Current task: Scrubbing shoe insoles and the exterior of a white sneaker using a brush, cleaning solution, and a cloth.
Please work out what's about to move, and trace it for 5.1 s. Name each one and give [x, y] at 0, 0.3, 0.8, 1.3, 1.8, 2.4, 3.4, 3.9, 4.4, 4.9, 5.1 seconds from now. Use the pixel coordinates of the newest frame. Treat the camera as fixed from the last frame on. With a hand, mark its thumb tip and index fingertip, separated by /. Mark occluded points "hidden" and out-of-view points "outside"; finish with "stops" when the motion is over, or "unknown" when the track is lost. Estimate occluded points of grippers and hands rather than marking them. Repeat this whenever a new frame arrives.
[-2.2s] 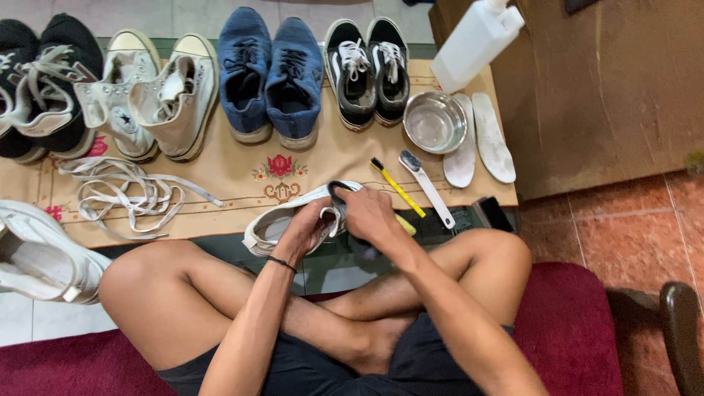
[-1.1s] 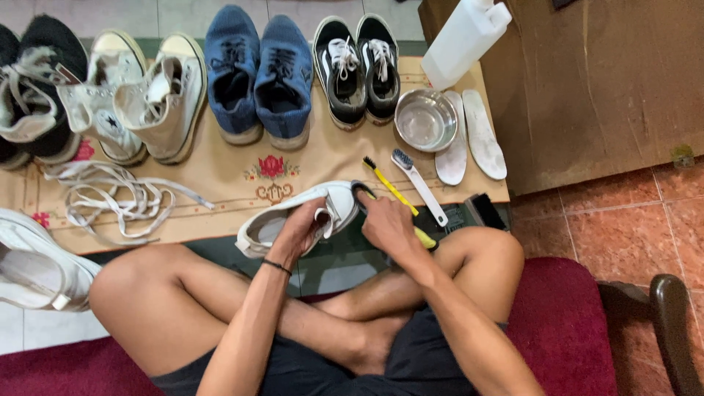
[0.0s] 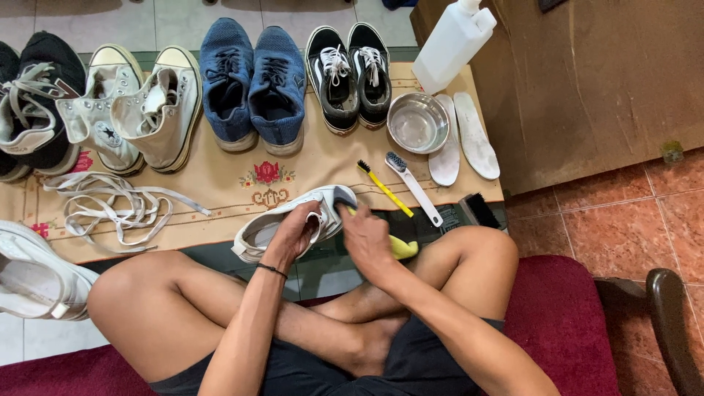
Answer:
grey and yellow cloth: [389, 242] [387, 256] [388, 256] [378, 264] [372, 269] [382, 264] [386, 251] [387, 249] [382, 244] [381, 252] [377, 237]
right hand: [352, 225]/[338, 210] [351, 238]/[341, 221] [356, 244]/[344, 231] [346, 252]/[341, 224] [337, 254]/[339, 224] [351, 257]/[339, 231] [360, 244]/[338, 221] [356, 240]/[336, 215] [353, 231]/[337, 203] [354, 248]/[336, 219] [357, 231]/[347, 199]

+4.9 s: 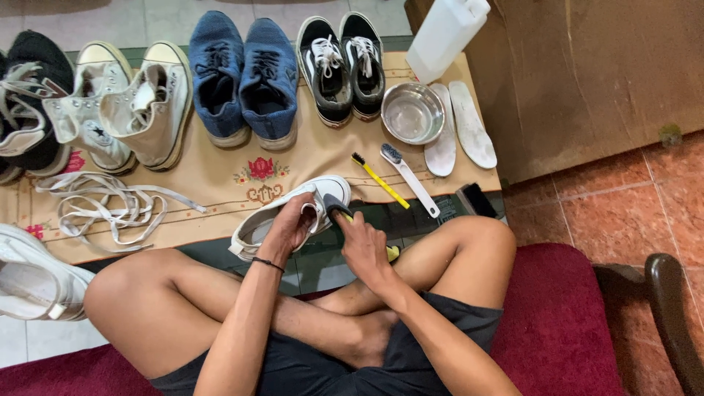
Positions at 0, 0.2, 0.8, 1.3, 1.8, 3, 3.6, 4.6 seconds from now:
white low-top sneaker: [288, 217] [289, 217] [290, 215] [290, 216] [296, 210] [317, 237] [344, 237] [342, 236]
grey and yellow cloth: [378, 244] [374, 229] [342, 228] [328, 251] [438, 331] [515, 342] stops
left hand: [318, 201]/[313, 199] [316, 203]/[313, 200] [318, 198]/[315, 196] [317, 199]/[314, 198] [300, 192]/[306, 185] [269, 204]/[311, 198] [295, 196]/[338, 198] [302, 197]/[342, 205]
right hand: [352, 241]/[333, 213] [355, 223]/[343, 192] [337, 233]/[343, 204] [326, 249]/[333, 225] [435, 297]/[432, 275] [348, 249]/[343, 210] [378, 231]/[370, 212] [376, 232]/[372, 209]

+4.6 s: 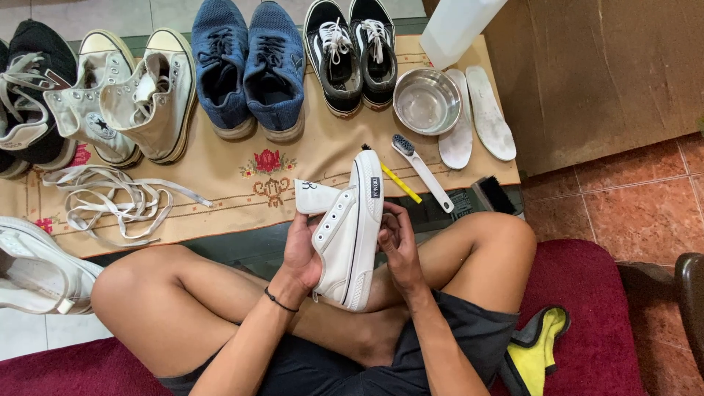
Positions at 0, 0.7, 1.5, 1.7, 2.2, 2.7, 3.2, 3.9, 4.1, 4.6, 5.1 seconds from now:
white low-top sneaker: [350, 233] [354, 228] [351, 207] [337, 220] [342, 226] [343, 226] [343, 230] [354, 229] [351, 224] [314, 199] [319, 204]
left hand: [308, 192]/[349, 200] [309, 196]/[350, 200] [356, 249]/[359, 209] [382, 266]/[366, 223] [401, 269]/[383, 243] [394, 286]/[379, 254] [344, 272]/[335, 277] [339, 240]/[318, 262] [328, 215]/[323, 246] [309, 197]/[309, 222] [310, 196]/[317, 212]
right hand: [385, 229]/[381, 204] [393, 233]/[383, 205] [386, 227]/[377, 204] [390, 231]/[376, 204] [390, 231]/[371, 207] [389, 231]/[365, 210] [392, 233]/[365, 215] [385, 247]/[364, 211] [370, 242]/[362, 213] [541, 317]/[560, 322] [555, 326]/[574, 316]

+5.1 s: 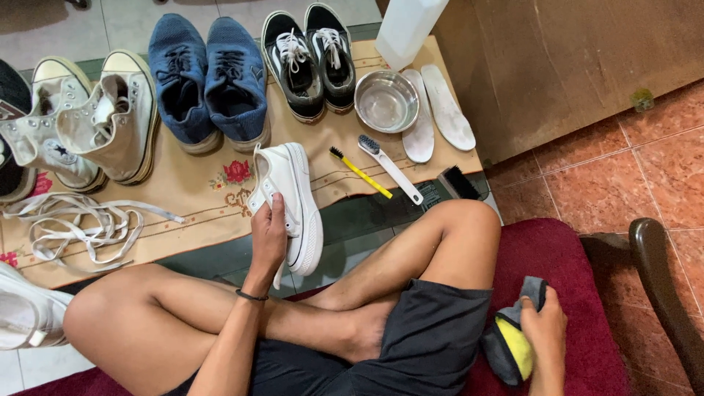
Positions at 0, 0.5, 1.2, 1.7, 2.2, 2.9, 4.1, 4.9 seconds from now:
white low-top sneaker: [288, 206] [284, 206] [289, 206] [291, 208] [295, 214] [279, 209] [274, 201] [285, 205]
grey and yellow cloth: [513, 335] [514, 340] [506, 320] stops
yellow toothbrush: [362, 174] [362, 174] [350, 169] [350, 173] [350, 175] [355, 167] [393, 113] [390, 109]
left hand: [279, 199]/[288, 214] [275, 199]/[282, 221] [292, 190]/[298, 217] [316, 216]/[313, 222] [322, 230]/[315, 229] [278, 205]/[283, 204] [271, 186]/[274, 195] [288, 188]/[288, 225]
right hand: [527, 299]/[543, 288] [522, 298]/[547, 300] [372, 187]/[362, 178] [369, 189]/[362, 177] [368, 189]/[363, 178] [375, 182]/[368, 171] [408, 127]/[401, 117] [404, 127]/[399, 115]

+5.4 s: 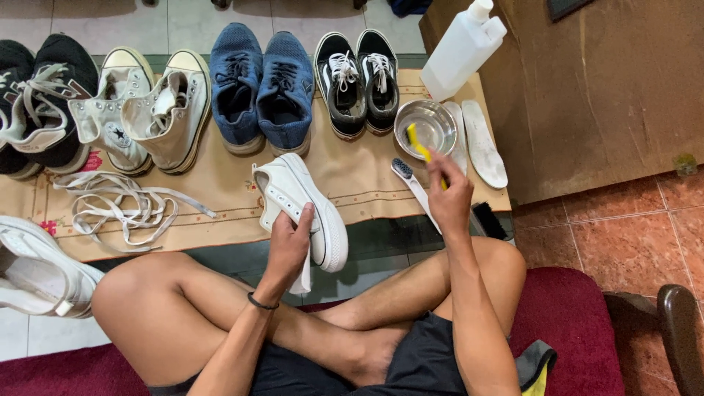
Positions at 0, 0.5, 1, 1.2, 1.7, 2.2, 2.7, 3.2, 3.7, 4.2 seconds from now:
white low-top sneaker: [300, 209] [314, 211] [326, 204] [329, 203] [331, 206] [333, 204] [332, 202] [326, 202] stops
yellow toothbrush: [426, 155] [372, 223] [360, 222] [357, 229] [353, 238] [363, 229] [373, 218] [375, 212] [375, 212] [372, 207]
left hand: [310, 204]/[315, 206] [322, 216]/[314, 233] [329, 205]/[321, 223] [335, 206]/[332, 224] [335, 211]/[327, 225] [336, 212]/[326, 225] [339, 208]/[329, 223] [340, 204]/[331, 222] [339, 200]/[329, 219] [332, 202]/[331, 206]
right hand: [430, 162]/[424, 152] [364, 221]/[362, 222] [348, 218]/[361, 221] [338, 236]/[351, 234] [331, 245]/[346, 242] [345, 231]/[357, 233] [355, 220]/[368, 221] [357, 213]/[368, 217] [358, 210]/[369, 215] [357, 207]/[369, 208]

